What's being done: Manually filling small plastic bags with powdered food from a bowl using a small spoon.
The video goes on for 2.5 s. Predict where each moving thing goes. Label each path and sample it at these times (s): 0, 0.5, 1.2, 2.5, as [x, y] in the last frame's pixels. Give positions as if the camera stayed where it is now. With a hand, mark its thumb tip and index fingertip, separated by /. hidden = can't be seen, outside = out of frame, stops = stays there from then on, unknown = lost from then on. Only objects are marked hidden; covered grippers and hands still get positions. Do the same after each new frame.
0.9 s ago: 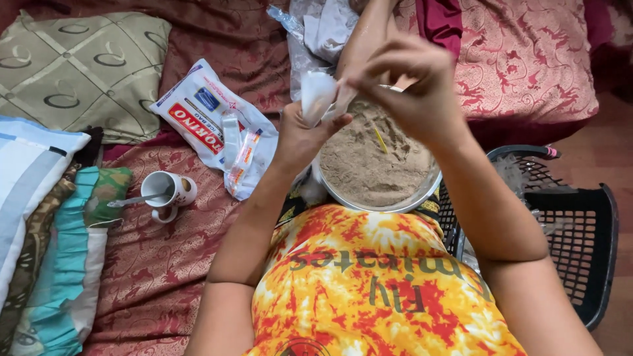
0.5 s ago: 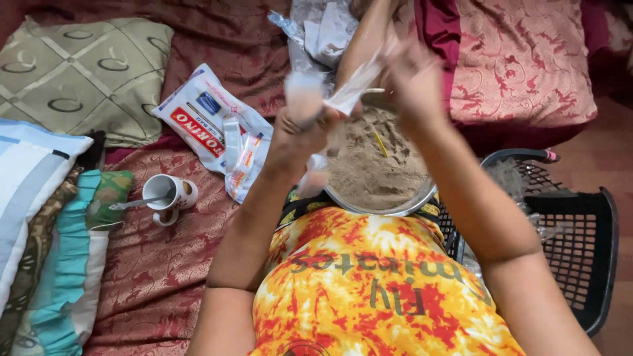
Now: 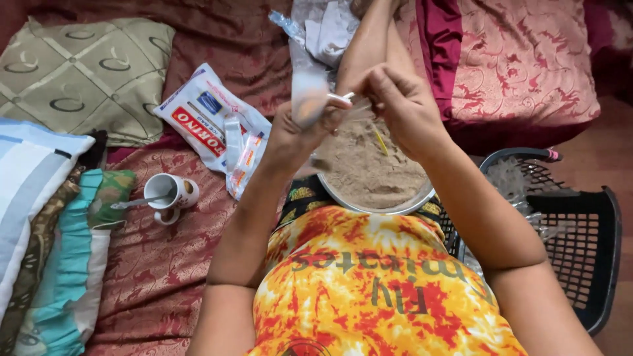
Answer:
small clear plastic bag of powder: [312, 102] [309, 92] [340, 129] [327, 110]
left hand: [344, 115]/[346, 106] [340, 113]/[335, 101] [358, 147]/[359, 147] [347, 128]/[352, 131]
right hand: [365, 84]/[353, 91] [346, 106]/[347, 102] [421, 37]/[420, 44] [355, 160]/[356, 157]

